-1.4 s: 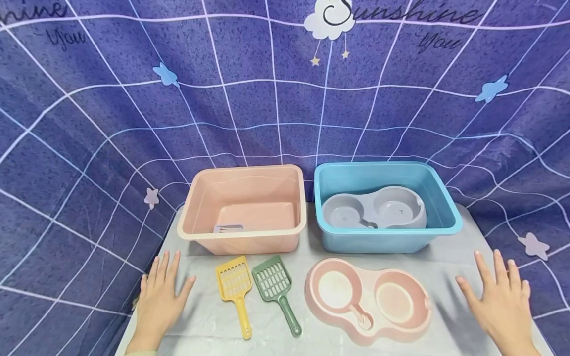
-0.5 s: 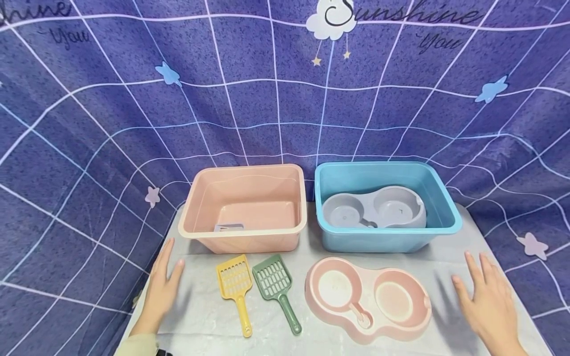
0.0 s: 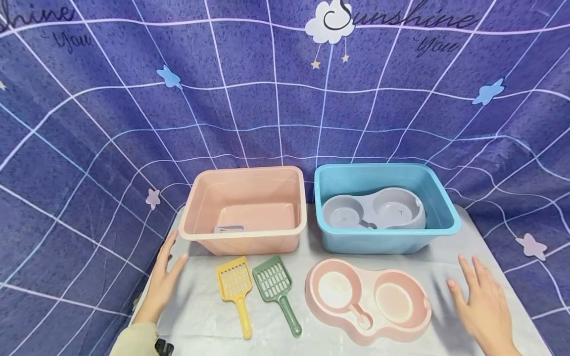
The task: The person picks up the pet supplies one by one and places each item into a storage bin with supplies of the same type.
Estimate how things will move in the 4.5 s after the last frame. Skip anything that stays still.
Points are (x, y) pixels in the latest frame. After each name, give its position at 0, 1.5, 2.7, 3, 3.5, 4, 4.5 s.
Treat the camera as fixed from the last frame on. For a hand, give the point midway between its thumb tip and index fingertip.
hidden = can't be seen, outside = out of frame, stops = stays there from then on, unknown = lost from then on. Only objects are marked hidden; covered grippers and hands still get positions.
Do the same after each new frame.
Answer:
left hand: (174, 242) (181, 219) stops
right hand: (450, 268) (443, 273) (411, 282) (395, 283) (370, 291) (343, 294) (327, 296)

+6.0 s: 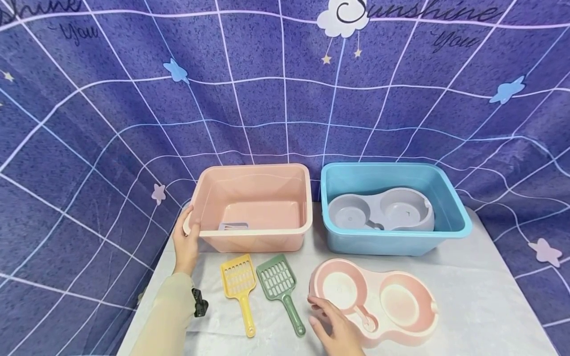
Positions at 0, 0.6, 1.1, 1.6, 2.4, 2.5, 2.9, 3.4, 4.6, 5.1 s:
right hand: (303, 308) (293, 308) (288, 305) (285, 305) (282, 308) (282, 308) (286, 306) (286, 303) (290, 304) (292, 306)

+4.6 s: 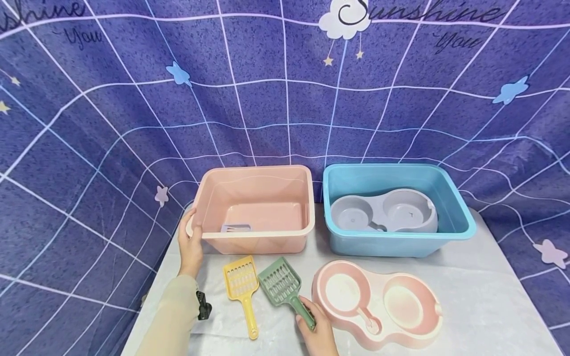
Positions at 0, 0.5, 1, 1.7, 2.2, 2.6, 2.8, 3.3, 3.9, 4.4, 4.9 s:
green litter scoop: (285, 290) (286, 290) (286, 289) (285, 288) (286, 284) (291, 278) (291, 276) (293, 269) (289, 266) (293, 261) (295, 253)
right hand: (292, 305) (295, 308) (295, 309) (296, 307) (298, 306) (302, 301) (303, 299) (306, 293) (303, 289) (306, 285) (309, 279)

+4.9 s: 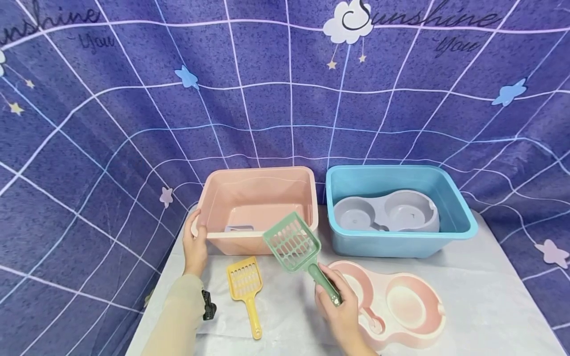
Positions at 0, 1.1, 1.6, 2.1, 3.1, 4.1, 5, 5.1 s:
green litter scoop: (299, 251) (297, 236) (292, 231) (287, 220) (286, 203) (282, 198) (278, 189) (278, 189)
right hand: (313, 277) (310, 260) (304, 252) (299, 242) (297, 225) (293, 215) (288, 202) (287, 202)

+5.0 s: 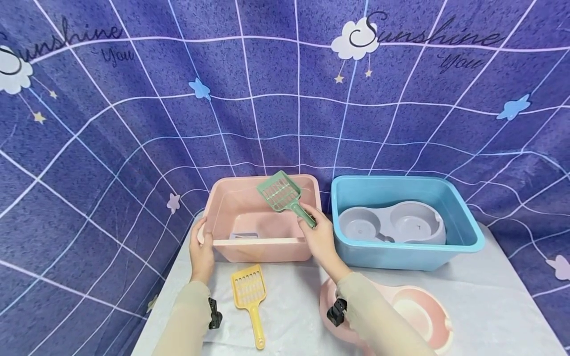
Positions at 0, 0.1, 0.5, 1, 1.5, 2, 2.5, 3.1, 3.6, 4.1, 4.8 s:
green litter scoop: (285, 197) (285, 197) (283, 193) (279, 190) (278, 197) (282, 226) stops
right hand: (294, 210) (293, 209) (291, 206) (288, 203) (286, 207) (283, 207) (285, 207) (293, 204) (290, 213) (288, 225) (280, 246)

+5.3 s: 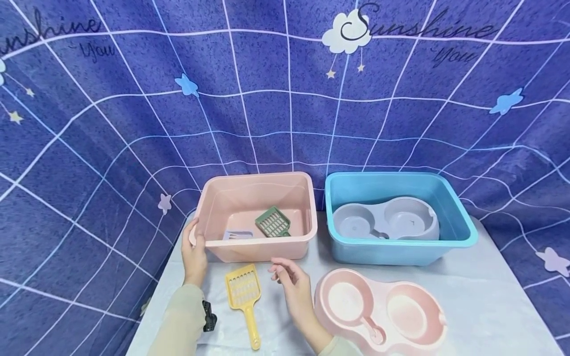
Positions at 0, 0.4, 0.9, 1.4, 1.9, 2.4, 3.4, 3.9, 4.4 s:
right hand: (268, 262) (268, 273) (259, 289) (257, 299) (254, 307) (251, 315) stops

